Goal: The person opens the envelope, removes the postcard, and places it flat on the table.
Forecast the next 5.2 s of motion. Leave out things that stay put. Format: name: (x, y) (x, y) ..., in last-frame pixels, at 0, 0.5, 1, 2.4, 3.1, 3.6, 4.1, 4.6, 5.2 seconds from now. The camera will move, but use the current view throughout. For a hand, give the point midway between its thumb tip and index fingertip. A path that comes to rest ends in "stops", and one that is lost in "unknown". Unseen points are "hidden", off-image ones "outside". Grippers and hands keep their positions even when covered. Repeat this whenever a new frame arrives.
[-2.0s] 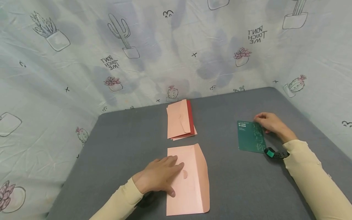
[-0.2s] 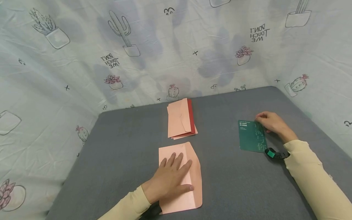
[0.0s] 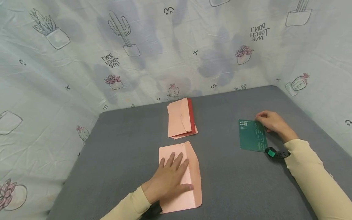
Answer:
pink envelope: (178, 177) (166, 175) (159, 170) (144, 152) (136, 148) (132, 145) (128, 145) (119, 143) (116, 143)
left hand: (189, 174) (176, 171) (167, 166) (150, 149) (142, 145) (138, 143) (134, 143) (126, 143) (120, 141)

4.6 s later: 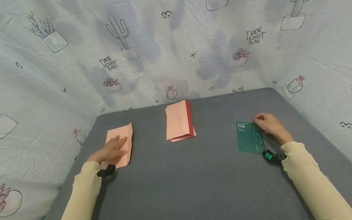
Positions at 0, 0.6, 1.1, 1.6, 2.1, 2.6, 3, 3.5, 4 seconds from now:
left hand: (124, 146) (117, 144) (124, 125) (149, 119) (163, 115) (173, 118) (175, 121) (171, 118) (164, 121)

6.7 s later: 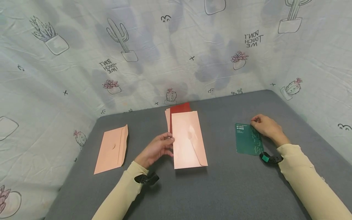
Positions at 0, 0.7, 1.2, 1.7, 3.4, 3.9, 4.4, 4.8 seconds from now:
pink envelope: (189, 139) (198, 154) (200, 162) (197, 167) (195, 170) stops
left hand: (173, 140) (182, 154) (185, 164) (183, 169) (186, 173) stops
right hand: (252, 122) (252, 122) (252, 121) (252, 121) (251, 121) (244, 116) (200, 147) (191, 161)

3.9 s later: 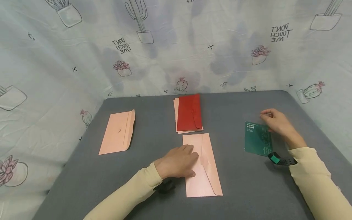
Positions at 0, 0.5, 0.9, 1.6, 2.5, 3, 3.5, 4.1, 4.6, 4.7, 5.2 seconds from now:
right hand: (259, 115) (210, 142) (199, 155) (199, 161) (201, 162) (202, 164) (204, 163) (206, 158) (213, 148) (213, 148) (211, 153)

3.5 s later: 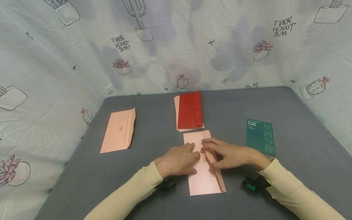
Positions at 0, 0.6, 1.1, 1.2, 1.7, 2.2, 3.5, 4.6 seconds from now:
right hand: (205, 161) (207, 157) (214, 146) (214, 146) (212, 152) (211, 154) (209, 157) (207, 150)

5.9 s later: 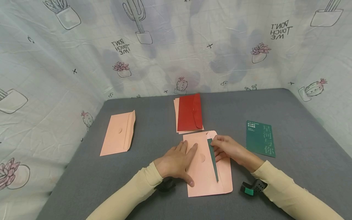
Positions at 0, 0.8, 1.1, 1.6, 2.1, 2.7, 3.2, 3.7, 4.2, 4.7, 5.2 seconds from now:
right hand: (210, 147) (208, 143) (207, 143) (208, 142) (210, 141) (212, 139) (213, 139) (214, 137) (215, 136) (215, 136) (217, 135)

